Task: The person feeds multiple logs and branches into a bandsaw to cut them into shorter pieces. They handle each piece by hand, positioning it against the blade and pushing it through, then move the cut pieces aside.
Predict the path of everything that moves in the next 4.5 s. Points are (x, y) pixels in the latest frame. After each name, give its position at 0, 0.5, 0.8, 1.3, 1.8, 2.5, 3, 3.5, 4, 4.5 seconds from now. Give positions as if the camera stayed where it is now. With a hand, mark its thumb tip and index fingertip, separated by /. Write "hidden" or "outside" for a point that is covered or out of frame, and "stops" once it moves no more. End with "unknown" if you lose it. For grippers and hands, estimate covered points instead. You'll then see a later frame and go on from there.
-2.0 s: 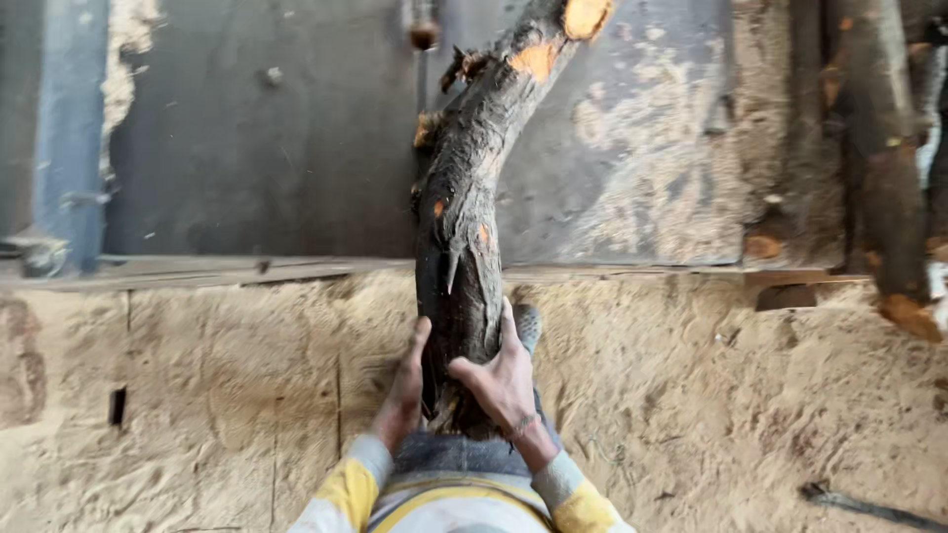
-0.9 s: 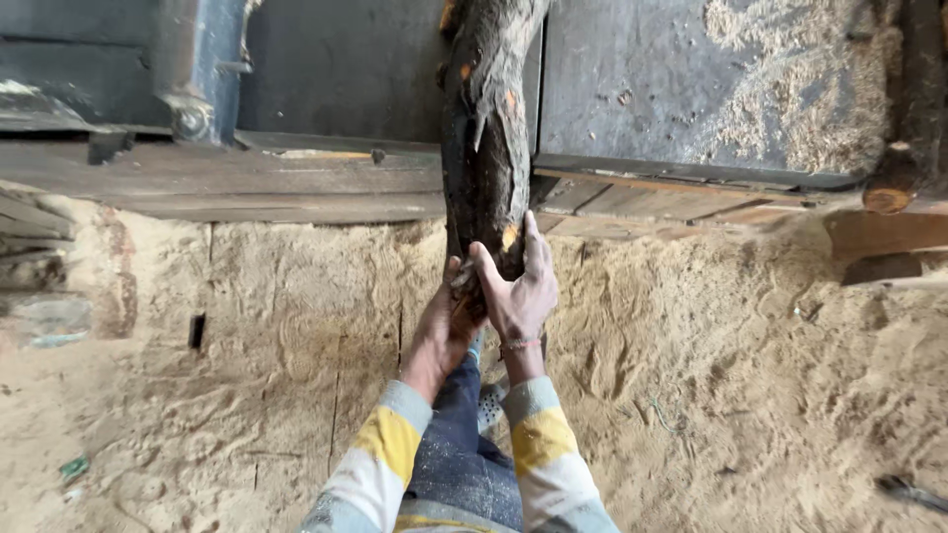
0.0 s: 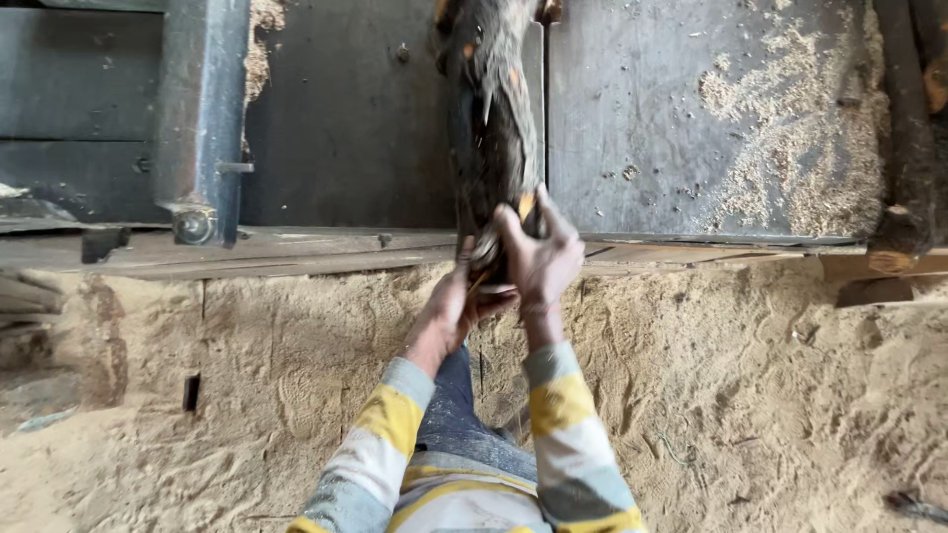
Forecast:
thick dark bent log: (493, 104) (526, 85) (571, 85) (589, 54) outside hidden hidden hidden hidden hidden
thin brown branch: (907, 133) (907, 133) (907, 133) (907, 133) (907, 133) (907, 133) (857, 171) (828, 133) (619, 162) (571, 126)
left hand: (467, 239)/(500, 262) (589, 224)/(513, 164) (635, 196)/(573, 152) (627, 129)/(569, 90) (617, 68)/(564, 36) (671, 166)/(655, 149) (680, 171)/(670, 148) (668, 161)/(646, 153) (589, 328)/(551, 277) (551, 261)/(520, 233)
right hand: (500, 204)/(548, 179) (571, 154)/(596, 125) (630, 134)/(647, 110) (622, 61)/(637, 38) outside (713, 106)/(728, 83) (843, 217)/(889, 194) (883, 175)/(836, 167) (580, 227)/(552, 252) (541, 242)/(565, 210)

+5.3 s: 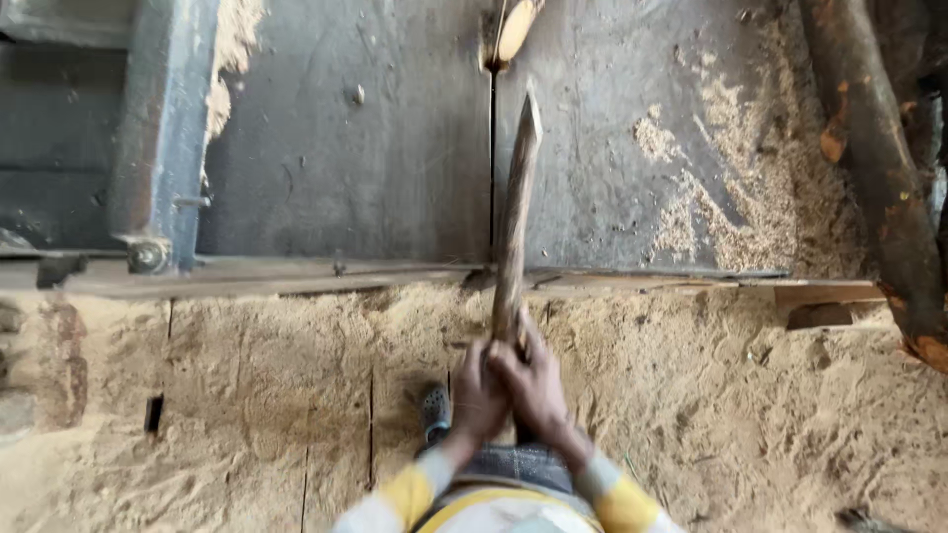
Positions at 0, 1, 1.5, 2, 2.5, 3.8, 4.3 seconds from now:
long grey log with orange knots: (874, 155) (874, 155) (832, 142) (776, 192) (532, 300) (380, 323) (437, 170)
left hand: (512, 353)/(498, 337) (672, 76)/(625, 74) (711, 310)/(704, 298) (728, 388)/(738, 356) (439, 500)/(452, 468) (343, 481)/(372, 464) (380, 317)/(408, 314)
right hand: (498, 346)/(518, 301) (811, 286)/(832, 272) (798, 274)/(854, 224) (688, 235)/(748, 209) (470, 388)/(479, 363) (329, 413)/(426, 339) (382, 238)/(472, 190)

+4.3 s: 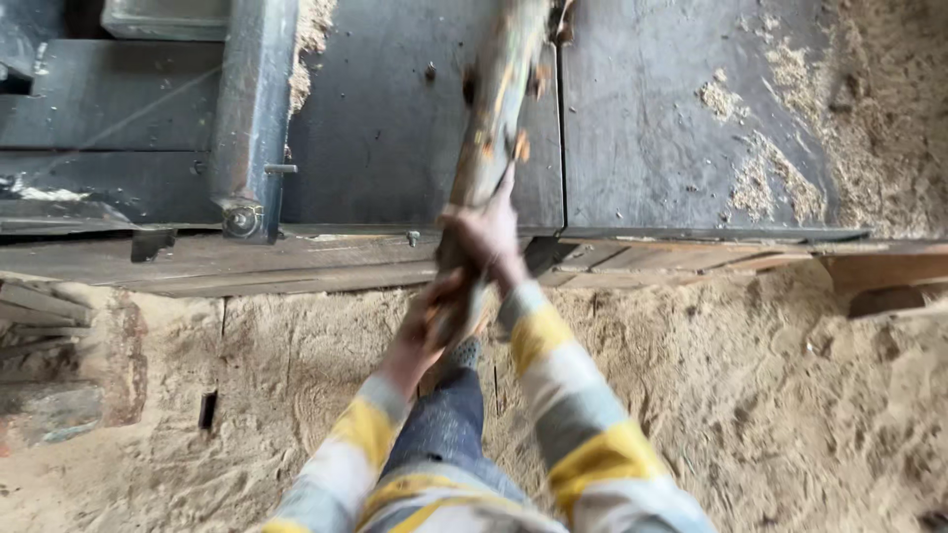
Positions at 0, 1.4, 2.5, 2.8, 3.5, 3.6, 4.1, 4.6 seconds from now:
long grey log with orange knots: (492, 133) (564, 134) (582, 86) (590, 89) outside outside hidden hidden
pale knobbly branch: hidden hidden hidden (777, 8) (763, 26) (760, 32) (692, 178) (517, 297)
left hand: (444, 283)/(466, 283) (619, 207)/(550, 195) (610, 134)/(558, 148) (610, 142)/(583, 165) (700, 177)/(670, 145) (700, 190)/(665, 162) (627, 321)/(629, 318) (462, 506)/(463, 509)
right hand: (439, 208)/(518, 158) (606, 238)/(627, 169) (588, 133)/(609, 86) (652, 187)/(664, 129) (713, 135)/(757, 84) (708, 136)/(746, 93) (618, 310)/(678, 264) (450, 438)/(512, 381)

